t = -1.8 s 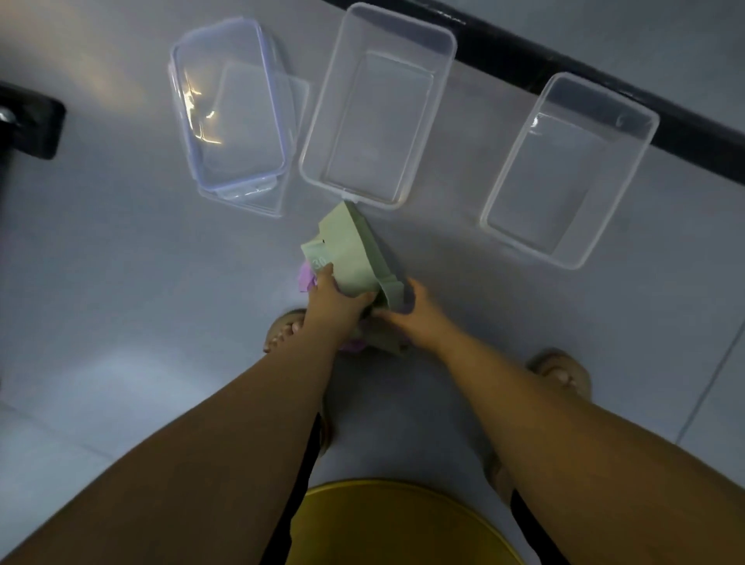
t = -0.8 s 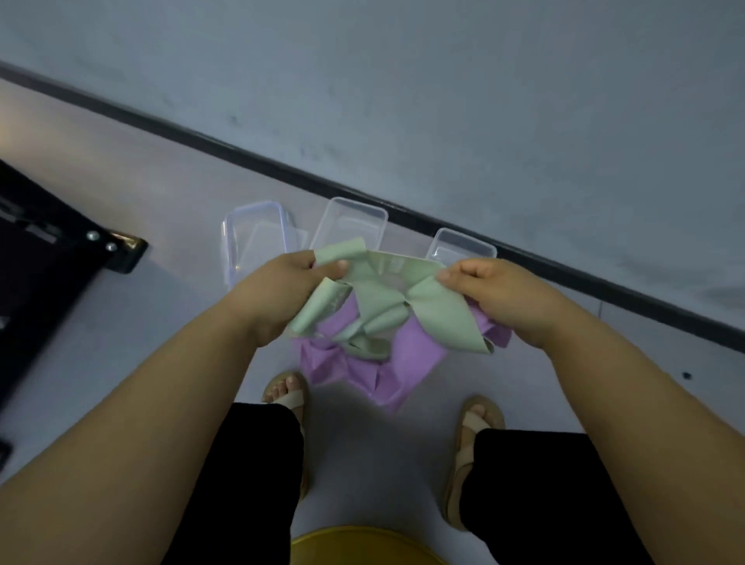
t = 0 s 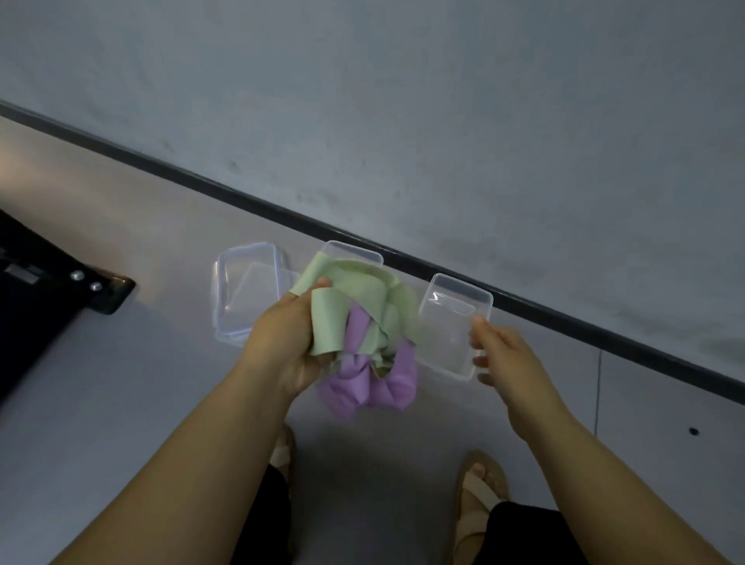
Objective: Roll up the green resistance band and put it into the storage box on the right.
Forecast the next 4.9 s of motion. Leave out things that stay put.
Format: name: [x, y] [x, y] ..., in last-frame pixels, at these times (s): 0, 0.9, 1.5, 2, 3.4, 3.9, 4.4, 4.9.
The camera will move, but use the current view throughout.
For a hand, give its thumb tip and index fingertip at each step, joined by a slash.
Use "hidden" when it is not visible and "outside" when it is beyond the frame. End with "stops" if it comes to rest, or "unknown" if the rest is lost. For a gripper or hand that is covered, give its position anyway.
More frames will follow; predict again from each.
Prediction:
light green resistance band: hidden hidden hidden hidden [416, 355] [458, 351] [447, 346] [424, 366]
bunch of green and purple resistance bands: [363, 332] [362, 351] [338, 328] [335, 350] [312, 382] [321, 366] [321, 349] [355, 397]
left hand: [333, 277]/[345, 276] [330, 308]/[301, 328] [279, 270]/[265, 288] [323, 280]/[317, 289] [337, 336]/[331, 346] [319, 325]/[322, 328] [315, 302]/[309, 305] [353, 386]/[350, 385]
right hand: [469, 315]/[462, 336] [436, 321]/[430, 325] [470, 299]/[456, 301] [403, 363]/[412, 373] [410, 343]/[399, 311] [486, 276]/[477, 291] [452, 318]/[459, 328] [413, 345]/[420, 354]

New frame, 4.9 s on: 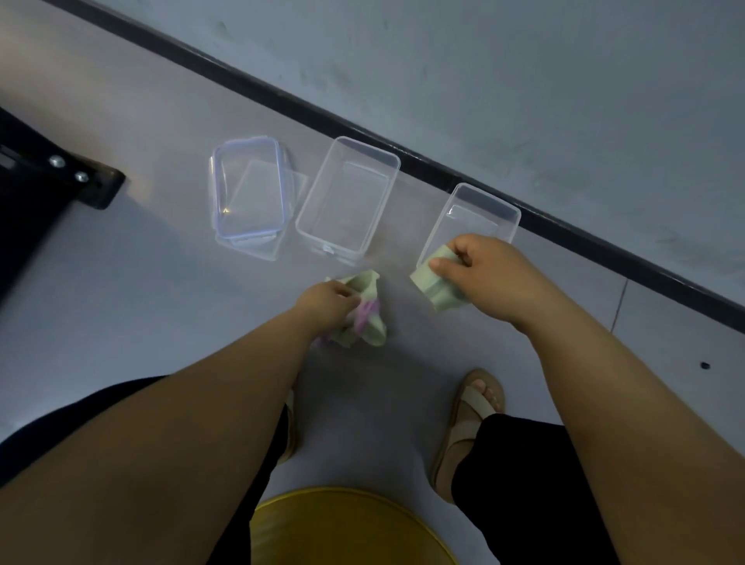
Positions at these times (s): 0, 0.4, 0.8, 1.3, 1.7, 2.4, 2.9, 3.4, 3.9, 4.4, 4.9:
light green resistance band: [440, 280] [425, 259] [529, 488] hidden hidden outside outside hidden hidden [414, 280] [419, 176]
left hand: [359, 298]/[355, 297] [393, 229]/[417, 212] [502, 331]/[563, 301] outside unknown
right hand: [430, 255]/[437, 266] [429, 232]/[417, 239] [658, 312]/[607, 388] unknown

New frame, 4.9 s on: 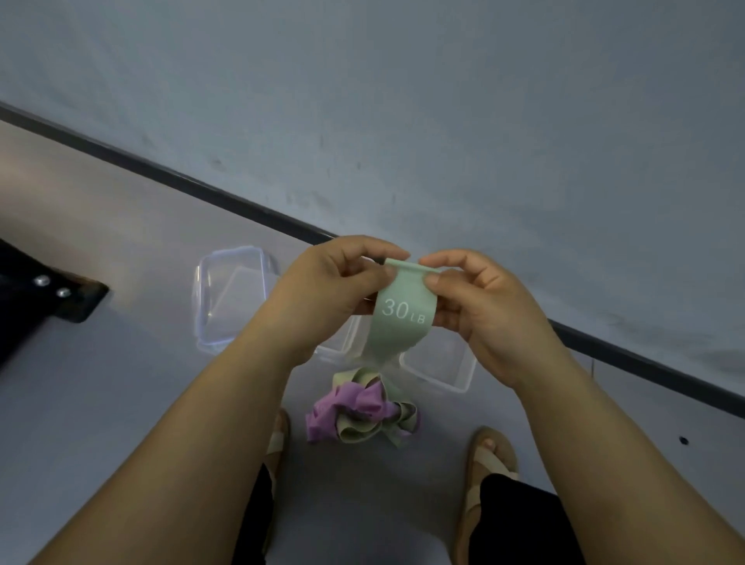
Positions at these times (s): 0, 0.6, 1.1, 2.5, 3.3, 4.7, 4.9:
light green resistance band: [403, 309] [420, 313] [435, 336] [427, 314] [423, 308] [432, 315] [435, 321]
left hand: [390, 269]/[408, 259] [425, 284]/[432, 270] [436, 279]/[446, 265] [429, 277]/[430, 261] [429, 286]/[436, 267] [431, 292]/[438, 268] [434, 295]/[438, 264]
right hand: [422, 274]/[418, 266] [441, 286]/[432, 276] [444, 274]/[439, 272] [446, 270]/[438, 271] [436, 285]/[437, 272] [443, 274]/[434, 276] [441, 281]/[438, 268]

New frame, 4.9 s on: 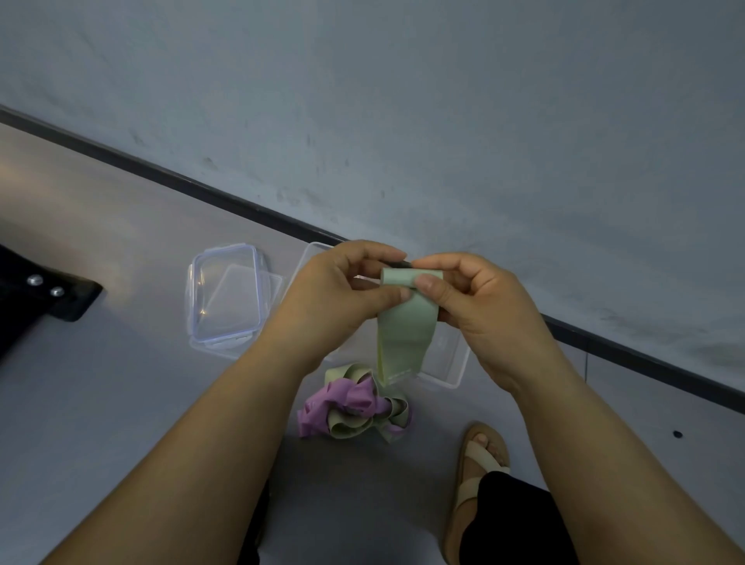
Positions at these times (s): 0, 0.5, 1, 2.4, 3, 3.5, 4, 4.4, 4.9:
light green resistance band: [409, 317] [395, 306] [403, 313] [375, 368] [379, 315] [412, 303] [404, 296] [410, 305] [402, 307]
left hand: [408, 290]/[412, 260] [401, 283]/[406, 263] [407, 281]/[403, 263] [410, 349]/[415, 349] [408, 280]/[412, 283] [408, 274]/[417, 260] [406, 284]/[407, 257] [406, 279]/[410, 255] [408, 294]/[410, 260]
right hand: [415, 276]/[411, 263] [407, 284]/[405, 265] [415, 274]/[411, 264] [397, 400]/[376, 303] [424, 284]/[399, 277] [415, 280]/[416, 260] [420, 267]/[411, 262] [420, 274]/[417, 258] [420, 266]/[406, 266]

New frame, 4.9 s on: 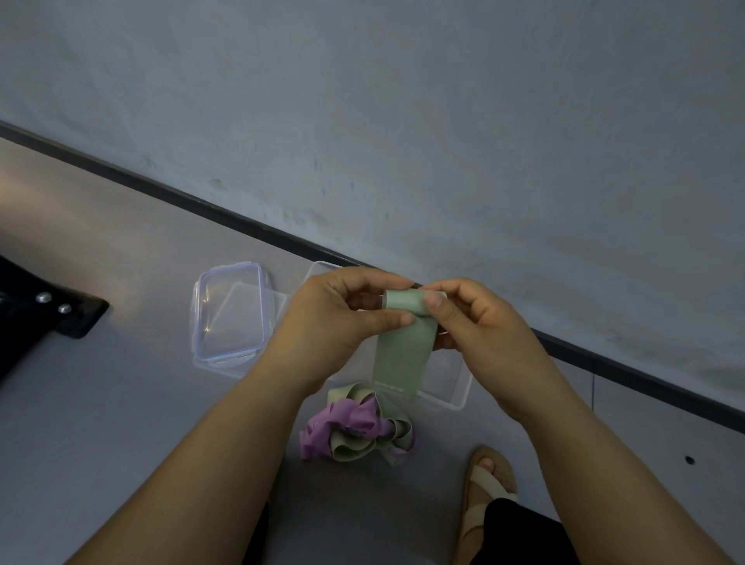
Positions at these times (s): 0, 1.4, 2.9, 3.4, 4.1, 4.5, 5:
light green resistance band: [407, 332] [402, 323] [385, 377] [400, 362] [393, 361] [389, 345] [398, 321]
left hand: [414, 320]/[415, 286] [406, 303]/[408, 282] [407, 358]/[419, 361] [410, 371]/[420, 359] [420, 344]/[415, 351] [415, 329]/[412, 333] [411, 296]/[416, 293]
right hand: [424, 292]/[411, 290] [423, 301]/[421, 279] [404, 424]/[374, 317] [416, 401]/[398, 316] [403, 395]/[394, 303] [397, 380]/[399, 289] [427, 279]/[409, 295]

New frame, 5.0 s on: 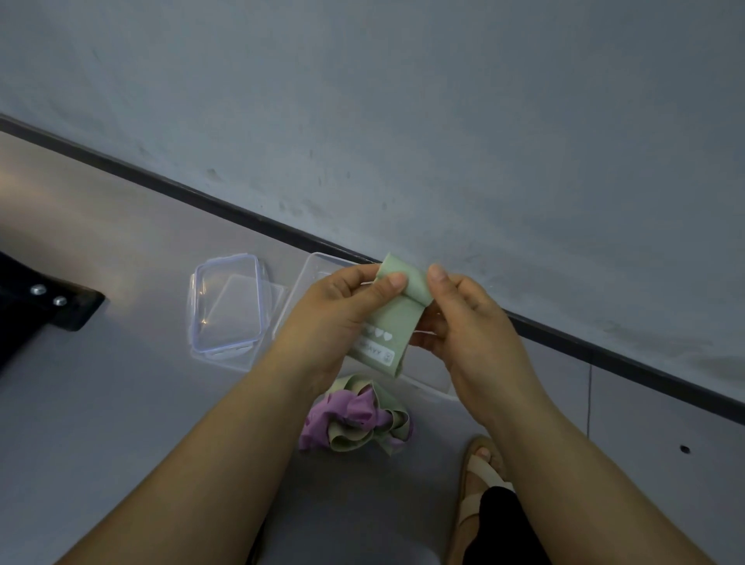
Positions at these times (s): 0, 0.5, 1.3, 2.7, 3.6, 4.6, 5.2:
light green resistance band: [393, 310] [407, 315] [410, 311] [400, 299] [398, 272] [396, 314] [408, 317]
left hand: [406, 284]/[411, 282] [402, 285]/[407, 282] [404, 293]/[410, 278] [400, 299]/[401, 282] [389, 278]/[397, 267] [398, 315]/[408, 296] [408, 319]/[414, 306]
right hand: [422, 268]/[404, 284] [419, 284]/[421, 272] [423, 281]/[415, 271] [411, 288]/[408, 277] [425, 282]/[412, 274] [371, 358]/[389, 252] [375, 349]/[393, 286]

